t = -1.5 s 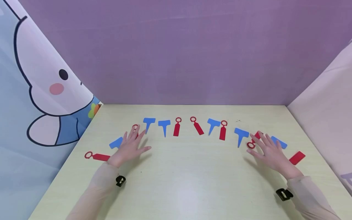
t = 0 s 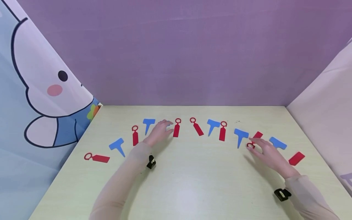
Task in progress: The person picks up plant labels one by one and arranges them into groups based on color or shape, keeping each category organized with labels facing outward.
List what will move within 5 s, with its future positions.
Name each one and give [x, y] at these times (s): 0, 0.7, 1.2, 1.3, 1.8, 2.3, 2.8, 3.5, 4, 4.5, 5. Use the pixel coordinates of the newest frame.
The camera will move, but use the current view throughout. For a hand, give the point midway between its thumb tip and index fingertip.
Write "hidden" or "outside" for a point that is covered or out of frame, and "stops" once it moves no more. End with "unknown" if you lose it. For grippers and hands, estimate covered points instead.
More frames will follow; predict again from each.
red ring-top plant label: [177, 128] [177, 128] [177, 128] [177, 128] [177, 128] [177, 128] [177, 130] [177, 132] [174, 135] [173, 142] [173, 148]
left hand: [172, 127] [177, 122] [178, 120] [178, 120] [179, 119] [178, 121] [178, 122] [179, 122] [176, 125] [174, 130] [173, 135]
right hand: [248, 145] [244, 143] [243, 144] [243, 143] [242, 144] [242, 145] [242, 145] [242, 145] [237, 143] [230, 140] [224, 139]

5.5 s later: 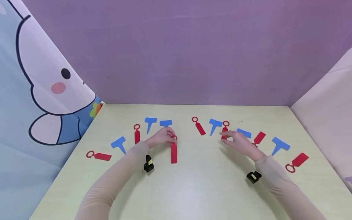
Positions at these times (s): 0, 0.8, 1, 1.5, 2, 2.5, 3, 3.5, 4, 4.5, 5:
left hand: [175, 138] [175, 141] [176, 141] [177, 142] [175, 147] [175, 155] stops
right hand: [220, 138] [220, 140] [221, 140] [221, 141] [221, 140] [214, 136] [206, 128] [199, 122] [194, 119] stops

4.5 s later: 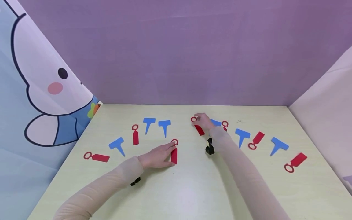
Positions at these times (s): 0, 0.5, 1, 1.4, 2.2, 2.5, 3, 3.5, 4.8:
red ring-top plant label: [198, 127] [198, 127] [197, 128] [198, 127] [201, 129] [199, 132] [194, 140] [188, 147] [184, 152]
right hand: [192, 119] [191, 119] [192, 119] [192, 119] [198, 118] [198, 120] [193, 126] [188, 133] [183, 139]

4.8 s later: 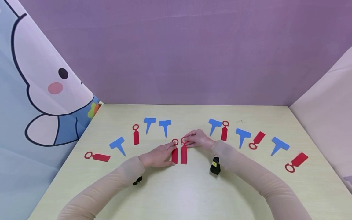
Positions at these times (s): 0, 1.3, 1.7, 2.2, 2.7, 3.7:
right hand: [183, 139] [186, 140] [192, 138] [199, 134] [209, 131] [222, 124]

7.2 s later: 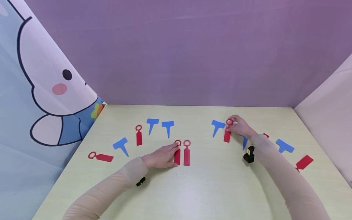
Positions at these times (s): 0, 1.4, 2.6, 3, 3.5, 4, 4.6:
red ring-top plant label: [228, 132] [217, 138] [201, 149] [200, 151] [198, 153] stops
right hand: [227, 124] [217, 128] [200, 139] [198, 140] [196, 142] [195, 144] [195, 145]

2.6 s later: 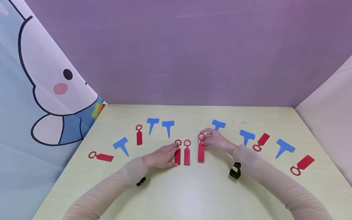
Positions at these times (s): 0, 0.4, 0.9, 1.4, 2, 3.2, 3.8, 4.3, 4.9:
right hand: [200, 138] [198, 140] [196, 142] [195, 144] [195, 145] [199, 142] [207, 142] [217, 139] [234, 137]

